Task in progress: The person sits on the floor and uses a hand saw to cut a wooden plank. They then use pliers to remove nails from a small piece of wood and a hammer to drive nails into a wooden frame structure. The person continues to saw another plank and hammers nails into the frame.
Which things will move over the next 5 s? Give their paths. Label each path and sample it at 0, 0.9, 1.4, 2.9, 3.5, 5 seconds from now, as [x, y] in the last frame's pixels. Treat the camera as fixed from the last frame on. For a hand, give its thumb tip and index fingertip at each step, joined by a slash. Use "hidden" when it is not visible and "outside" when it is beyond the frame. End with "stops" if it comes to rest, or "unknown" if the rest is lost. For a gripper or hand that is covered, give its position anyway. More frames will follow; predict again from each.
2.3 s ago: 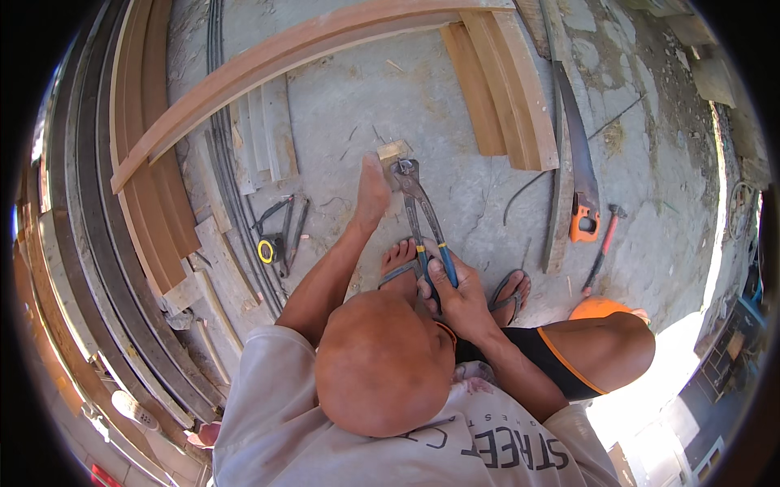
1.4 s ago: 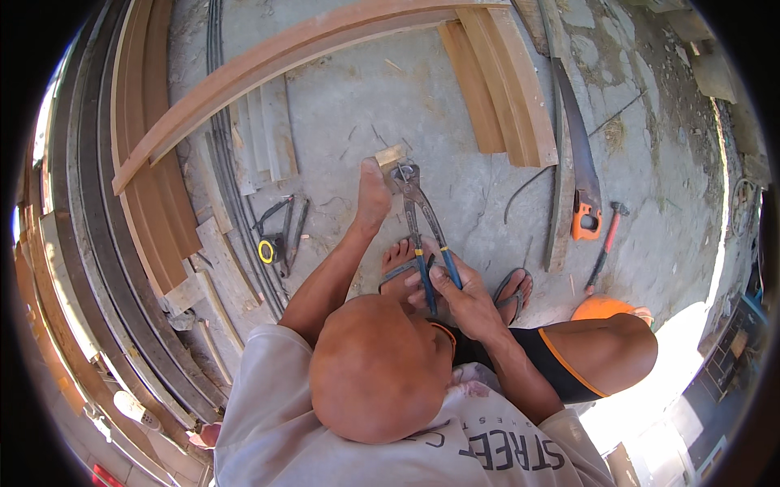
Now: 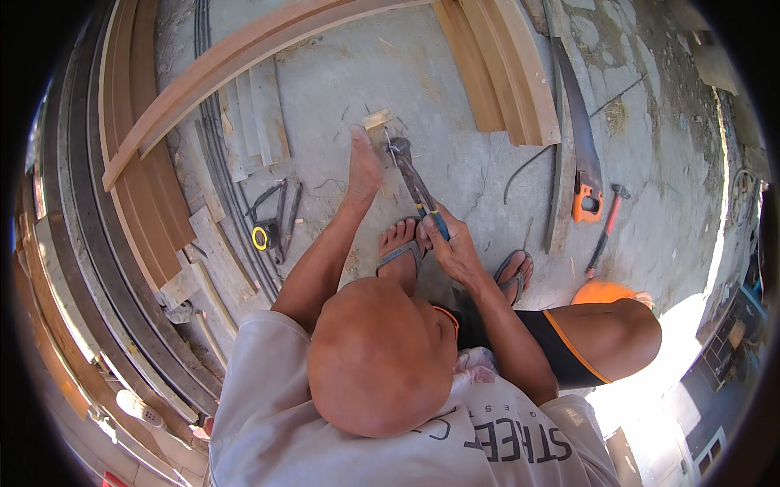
blue-handled pincers: [417, 189] [443, 220] [425, 225] [428, 217] [443, 213] [425, 208]
small narrow wooden stick: [378, 125] [338, 158] [356, 218] [381, 168] [381, 163] [385, 156]
left hand: [351, 130]/[384, 136] [290, 167]/[316, 140] [358, 190]/[369, 193] [382, 177]/[378, 173] [396, 164]/[387, 157] [386, 163]/[381, 171]
right hand: [428, 222]/[424, 200] [458, 256]/[451, 234] [438, 257]/[430, 230] [435, 254]/[428, 230] [446, 251]/[438, 228] [432, 248]/[425, 226]

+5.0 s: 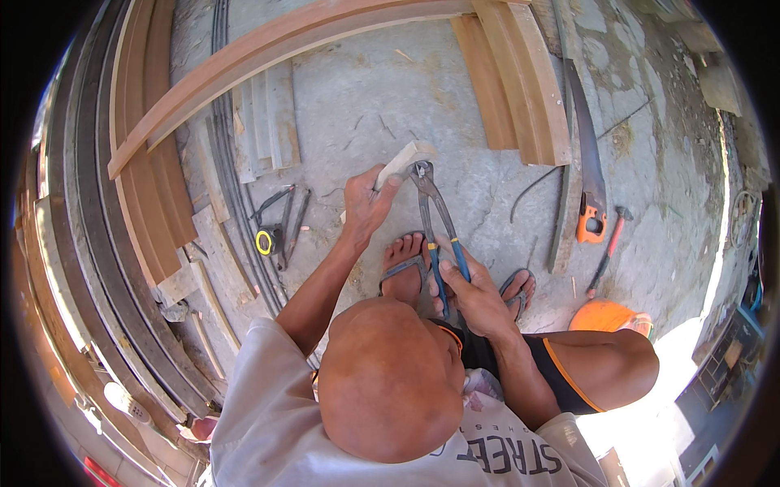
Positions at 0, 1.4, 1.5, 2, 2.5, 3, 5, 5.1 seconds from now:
blue-handled pincers: [435, 222] [416, 211] [411, 206] [429, 199] [419, 202] [419, 203] [478, 208] [475, 208]
small narrow wooden stick: [397, 168] [374, 155] [370, 149] [360, 137] [379, 144] [378, 147] [303, 209] [296, 216]
left hand: [399, 174]/[391, 183] [370, 165]/[375, 174] [368, 163]/[375, 174] [353, 151]/[367, 173] [372, 158]/[381, 171] [372, 159]/[382, 172] [327, 226]/[301, 210] [322, 231]/[296, 215]
right hand: [441, 262]/[434, 240] [419, 243]/[413, 221] [419, 242]/[412, 219] [427, 233]/[423, 209] [427, 241]/[417, 215] [424, 240]/[416, 217] [465, 229]/[490, 194] [462, 228]/[488, 191]

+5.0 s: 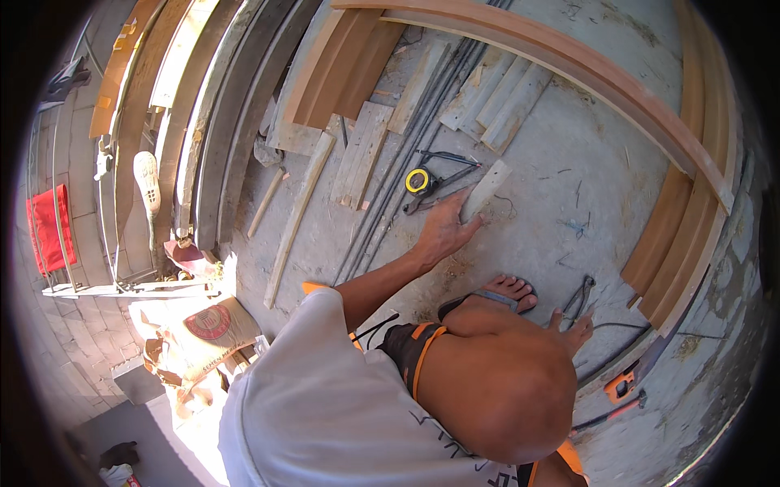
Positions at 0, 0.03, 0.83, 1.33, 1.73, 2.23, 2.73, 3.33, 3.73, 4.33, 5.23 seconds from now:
small narrow wooden stick: [484, 192] [474, 192] [325, 207] [325, 207] [325, 207] hidden hidden hidden hidden hidden hidden
short whitish wooden plank: [417, 86] [417, 86] [417, 86] [423, 73] [488, 174] [664, 362] [706, 245] [689, 249] [690, 254] [672, 223] [674, 222]
left hand: [481, 219]/[471, 188] [475, 218]/[464, 188] [378, 171]/[362, 151] [410, 109]/[399, 94] [421, 203]/[432, 165] [634, 292]/[670, 293] [721, 178]/[716, 151] [713, 162]/[704, 140] [716, 173]/[707, 144] stops
right hand: [558, 312]/[595, 304] [561, 310]/[598, 302] [578, 359]/[609, 345] [574, 370]/[608, 355] [569, 358]/[612, 336] [622, 392]/[668, 360] [675, 286]/[696, 286] [669, 317]/[661, 300] [672, 323]/[664, 302] [563, 324]/[568, 317] [602, 405]/[606, 408]

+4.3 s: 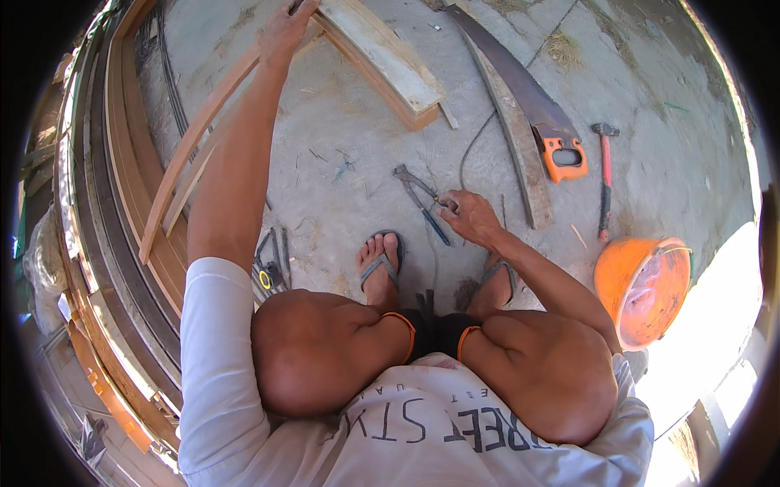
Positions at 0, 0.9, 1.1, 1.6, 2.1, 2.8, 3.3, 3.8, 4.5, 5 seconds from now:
short whitish wooden plank: [381, 52] [373, 53] [380, 48] [385, 47] [384, 39] [385, 45] [381, 43] [376, 37] [393, 52] [377, 43]
red-handled hammer: [606, 175] [603, 172] [608, 166] [503, 86] [474, 77] [463, 73] [440, 39] [410, 21] [413, 23] [400, 18]
left hand: [313, 1]/outside [311, 3]/[300, 6] [321, 0]/[304, 2] [333, 2]/[316, 3] outside/[314, 7] [330, 2]/[302, 6] [334, 4]/[310, 7] [345, 3]/[323, 3] [377, 203]/[368, 203] [362, 201]/[358, 200]
right hand: [441, 212]/[445, 201] [600, 186]/[608, 180] [605, 179]/[610, 180] [471, 113]/[489, 111] [437, 95]/[458, 93] [435, 74]/[444, 78] [403, 62]/[431, 56] [382, 45]/[413, 33] [378, 36]/[408, 19] [376, 40]/[408, 20]

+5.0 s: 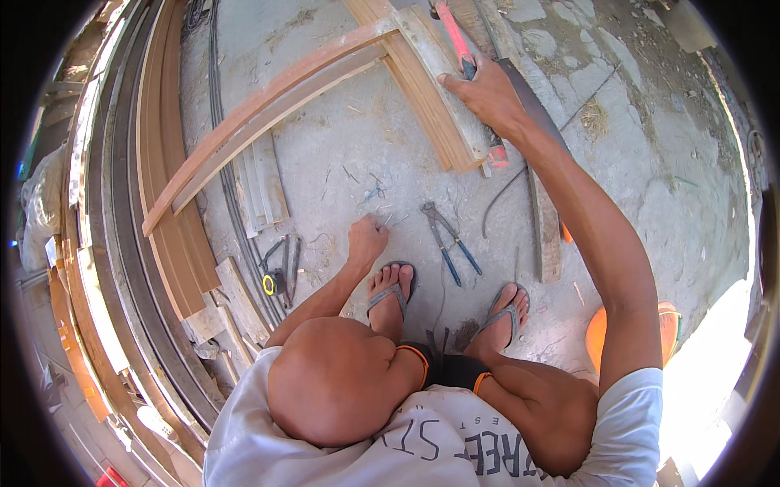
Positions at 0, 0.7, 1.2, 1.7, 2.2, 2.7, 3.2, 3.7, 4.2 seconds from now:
short whitish wooden plank: [445, 83] [443, 80] [442, 78] [466, 80] [466, 80] [466, 80] [466, 80] [450, 80] [453, 81]
red-handled hammer: [467, 63] [458, 64] [455, 66] [574, 154] [559, 215] [552, 206] [536, 202] [628, 220] [667, 294]
left hand: [381, 228]/[377, 227] [466, 141]/[468, 131] [470, 143]/[470, 133] [472, 142]/[473, 135] [466, 153]/[476, 143] [469, 152]/[475, 143] [436, 82]/[405, 68] [454, 65]/[414, 69] [456, 65]/[401, 69]
right hand: [442, 79]/[469, 66] [437, 79]/[460, 68] [437, 78]/[457, 69] [582, 190]/[579, 195] [562, 248]/[575, 245] [555, 237]/[568, 237] [538, 225]/[556, 227] [588, 244]/[593, 244] [633, 293]/[602, 273]

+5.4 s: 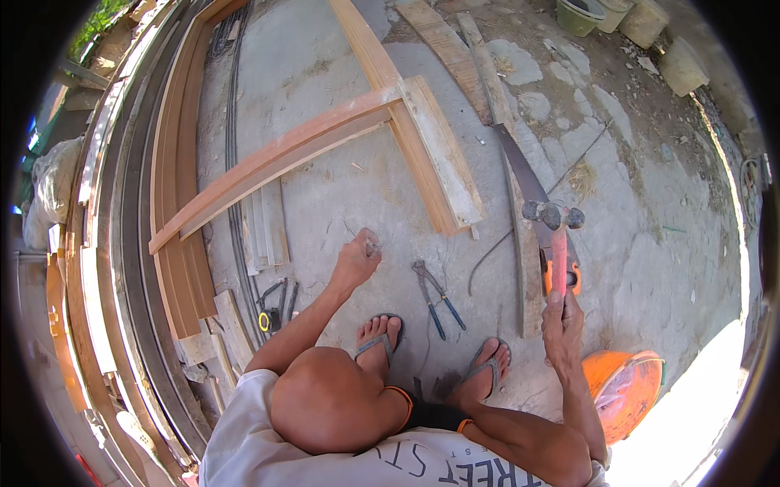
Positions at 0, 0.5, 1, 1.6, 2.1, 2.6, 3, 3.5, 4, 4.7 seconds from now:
red-handled hammer: [559, 274] [538, 231] [486, 162] [490, 151] [511, 158] [508, 163] [480, 139] [472, 112] [456, 118] [461, 106]
left hand: [378, 253]/[374, 247] [373, 72]/[373, 60] [379, 82]/[373, 81] [386, 79]/[383, 77] [385, 81]/[381, 81] [387, 78]/[388, 78] [387, 79]/[389, 77] [394, 80]/[394, 77] [402, 83]/[400, 79] [442, 123]/[427, 121]
right hand: [554, 293]/[548, 302] [537, 242]/[528, 255] [480, 160]/[477, 176] [489, 157]/[485, 175] [510, 166]/[506, 169] [511, 175]/[509, 179] [484, 156]/[491, 160] [472, 127]/[484, 133] [458, 133]/[475, 140] [462, 122]/[479, 125]

